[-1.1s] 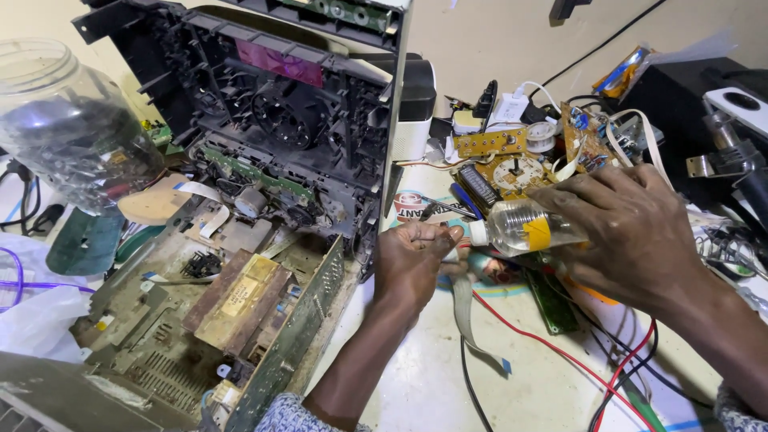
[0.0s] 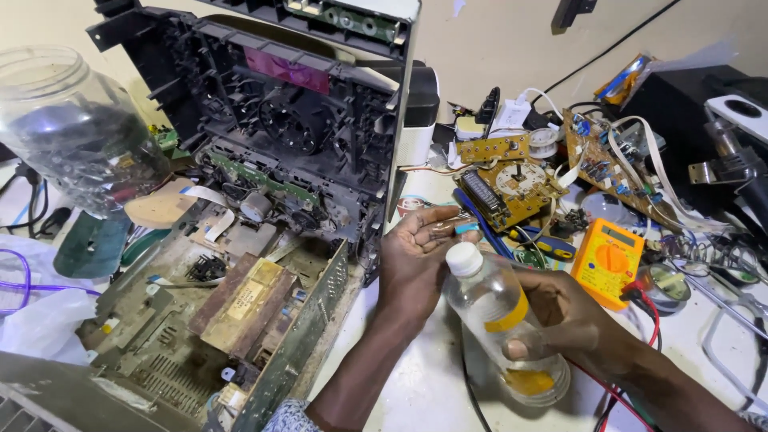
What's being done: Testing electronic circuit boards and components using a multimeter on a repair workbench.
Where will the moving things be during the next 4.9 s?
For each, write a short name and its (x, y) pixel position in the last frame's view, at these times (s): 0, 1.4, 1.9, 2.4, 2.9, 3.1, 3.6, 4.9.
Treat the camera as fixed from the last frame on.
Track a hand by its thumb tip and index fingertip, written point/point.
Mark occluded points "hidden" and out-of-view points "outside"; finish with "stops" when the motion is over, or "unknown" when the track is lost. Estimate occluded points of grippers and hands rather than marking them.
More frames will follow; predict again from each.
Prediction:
clear plastic bottle with yellow label: (504, 322) (544, 256) (541, 259) (543, 258) (505, 119) (454, 143) (442, 147) (442, 147)
grey flat ribbon cable: (461, 230) (458, 225) (467, 231) (456, 217) (498, 255) (496, 256) (478, 236) (455, 295)
left hand: (478, 239)/(458, 210) (459, 253)/(470, 246) (470, 259)/(463, 245) (461, 242)/(463, 248) (476, 269)/(486, 265) (482, 274)/(483, 261) (465, 234)/(464, 220) (428, 206)/(433, 238)
right hand: (510, 349)/(469, 306) (564, 271)/(545, 222) (568, 276)/(541, 228) (564, 272)/(544, 220) (474, 150)/(507, 104) (434, 167)/(464, 130) (487, 227)/(484, 229) (516, 359)/(533, 382)

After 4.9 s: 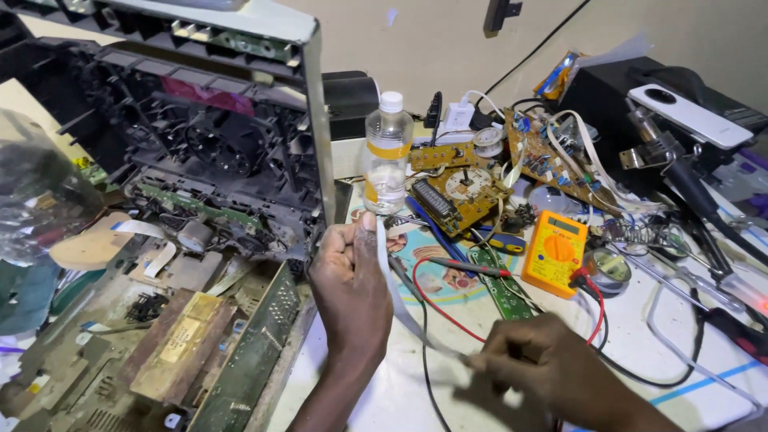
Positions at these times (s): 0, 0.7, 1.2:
grey flat ribbon cable: (402, 306) (423, 296) (420, 286)
brown circuit board with display and white dial: (460, 196) (457, 184) (485, 163)
small green circuit board: (503, 286) (503, 286) (460, 267)
left hand: (365, 220)/(373, 252) (382, 241)/(384, 238) (386, 230)/(391, 229)
right hand: (470, 363)/(488, 383) (444, 241)/(440, 203) (546, 146)/(538, 138)

